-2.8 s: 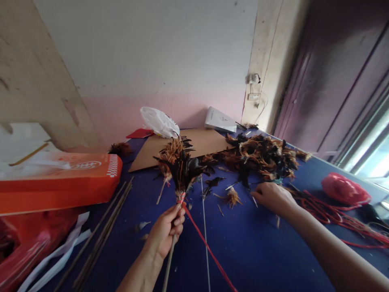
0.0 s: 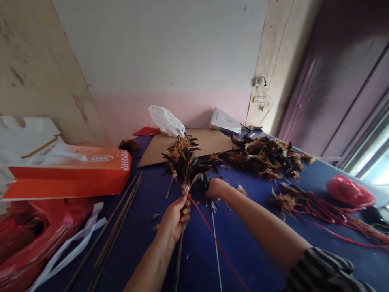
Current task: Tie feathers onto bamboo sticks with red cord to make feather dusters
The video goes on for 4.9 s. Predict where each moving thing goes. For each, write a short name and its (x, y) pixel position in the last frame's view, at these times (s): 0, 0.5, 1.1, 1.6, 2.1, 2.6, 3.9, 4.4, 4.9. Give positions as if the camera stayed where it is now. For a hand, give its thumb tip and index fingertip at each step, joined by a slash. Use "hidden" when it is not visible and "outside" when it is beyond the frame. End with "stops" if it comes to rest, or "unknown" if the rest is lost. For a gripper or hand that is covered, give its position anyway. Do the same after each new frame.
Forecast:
feather duster on a bamboo stick: (185, 178) (183, 177) (183, 176) (180, 175) (185, 180) (189, 182) (191, 176) (201, 178) (202, 179)
red cord: (216, 241) (216, 241) (216, 241) (216, 241) (216, 241) (216, 241) (231, 237) (238, 247) (241, 246)
bunch of long black feathers: (204, 181) (214, 166) (236, 171) (234, 169) (200, 167) (203, 167) hidden hidden hidden
left hand: (188, 198)/(190, 196) (185, 197)/(189, 195) (185, 196)/(187, 195) (183, 193)/(185, 192) (192, 195)/(193, 196) (193, 195)/(195, 202) (193, 194)/(195, 193) (201, 199)/(199, 210) (203, 202)/(200, 212)
right hand: (209, 195)/(212, 195) (220, 188)/(219, 188) (225, 191)/(224, 194) (221, 188)/(221, 195) (193, 194)/(196, 197) (192, 190)/(193, 194) (197, 199)/(201, 208) (200, 193)/(205, 196) (200, 197)/(206, 199)

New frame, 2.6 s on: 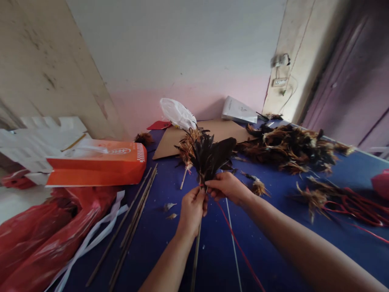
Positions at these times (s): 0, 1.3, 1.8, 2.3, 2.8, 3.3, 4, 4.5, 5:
feather duster on a bamboo stick: (202, 174) (205, 168) (216, 170) (216, 171) (216, 174) (218, 174) (218, 173) (224, 167) (224, 167)
red cord: (237, 242) (257, 233) (272, 249) (276, 247) (268, 247) (268, 244) (294, 266) (361, 291) (346, 278)
left hand: (208, 187)/(209, 194) (208, 186)/(209, 185) (216, 192)/(214, 202) (218, 194)/(215, 205) (218, 194)/(216, 203) (220, 196)/(219, 202) (220, 198)/(218, 204) (222, 200)/(224, 199) (221, 191)/(223, 200)
right hand: (206, 182)/(207, 187) (212, 192)/(216, 200) (215, 186)/(221, 189) (215, 190)/(221, 192) (214, 190)/(220, 193) (217, 190)/(220, 197) (218, 201)/(223, 212) (228, 188)/(228, 195) (230, 191)/(224, 197)

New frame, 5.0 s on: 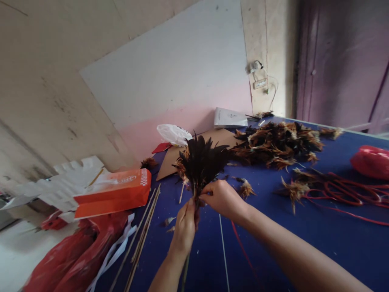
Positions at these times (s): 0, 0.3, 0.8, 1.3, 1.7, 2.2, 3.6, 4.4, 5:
feather duster on a bamboo stick: (198, 178) (195, 180) (199, 180) (195, 180) (193, 181) (184, 180) (192, 178) (209, 180) (213, 183)
red cord: (239, 241) (238, 241) (237, 237) (237, 239) (237, 238) (239, 244) (258, 226) (234, 241) (254, 249)
left hand: (196, 199)/(202, 206) (197, 199)/(201, 203) (200, 205)/(207, 206) (197, 204)/(205, 210) (194, 203)/(204, 209) (189, 198)/(193, 209) (175, 215)/(172, 231) (211, 199)/(213, 206) (210, 201)/(216, 202)
right hand: (203, 197)/(201, 203) (202, 197)/(200, 199) (201, 197)/(201, 201) (199, 197)/(202, 201) (199, 198)/(202, 203) (199, 205)/(200, 211) (221, 202)/(221, 208) (220, 213)/(215, 210) (220, 206)/(216, 214)

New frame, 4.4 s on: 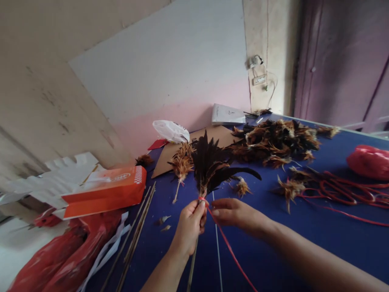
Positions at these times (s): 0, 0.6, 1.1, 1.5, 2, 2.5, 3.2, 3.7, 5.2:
feather duster on a bamboo stick: (204, 180) (208, 182) (212, 184) (207, 185) (202, 184) (192, 180) (192, 180) (193, 180) (209, 179)
red cord: (228, 243) (248, 252) (244, 243) (250, 245) (208, 233) (208, 233) (208, 233) (208, 233) (228, 236)
tuft of golden-brown feathers: (290, 189) (290, 189) (290, 189) (290, 189) (289, 187) (251, 185) (196, 182) (195, 183) hidden
left hand: (206, 200)/(207, 206) (205, 201)/(211, 202) (208, 202)/(212, 202) (203, 204)/(208, 204) (200, 202)/(204, 200) (191, 199)/(195, 196) (193, 196)/(196, 199) (194, 196)/(195, 203) (205, 212)/(211, 210)
right hand: (215, 215)/(209, 211) (215, 207)/(211, 214) (214, 206)/(212, 215) (214, 214)/(216, 225) (301, 186)/(294, 184) unknown

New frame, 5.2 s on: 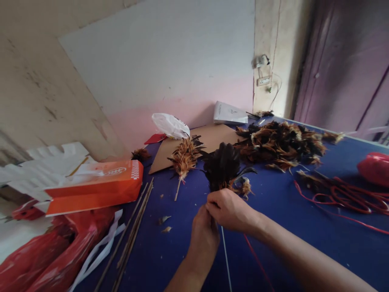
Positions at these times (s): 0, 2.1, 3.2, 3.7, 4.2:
feather duster on a bamboo stick: (219, 178) (212, 183) (197, 186) (183, 178) (183, 178)
red cord: (251, 247) (252, 250) (245, 247) (223, 200) (223, 200)
small dark feather: hidden hidden hidden (210, 159) (215, 169)
left hand: (214, 215)/(221, 212) (212, 203)/(216, 206) (199, 201)/(201, 212) (185, 194)/(187, 199) (185, 196)/(186, 198)
right hand: (210, 204)/(216, 214) (245, 216)/(241, 215) (209, 213)/(207, 223) (209, 161)/(210, 160) (216, 165)/(215, 165)

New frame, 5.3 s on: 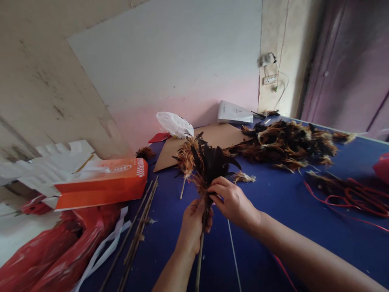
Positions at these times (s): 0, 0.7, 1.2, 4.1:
feather duster on a bamboo stick: (207, 180) (205, 180) (200, 180) (207, 171)
red cord: (280, 264) (273, 265) (245, 247) (275, 240)
left hand: (207, 197)/(209, 204) (207, 197)/(208, 204) (204, 196)/(203, 201) (209, 194)/(212, 195)
right hand: (214, 193)/(207, 193) (208, 203)/(209, 205) (208, 201)/(208, 206) (255, 210)/(248, 202)

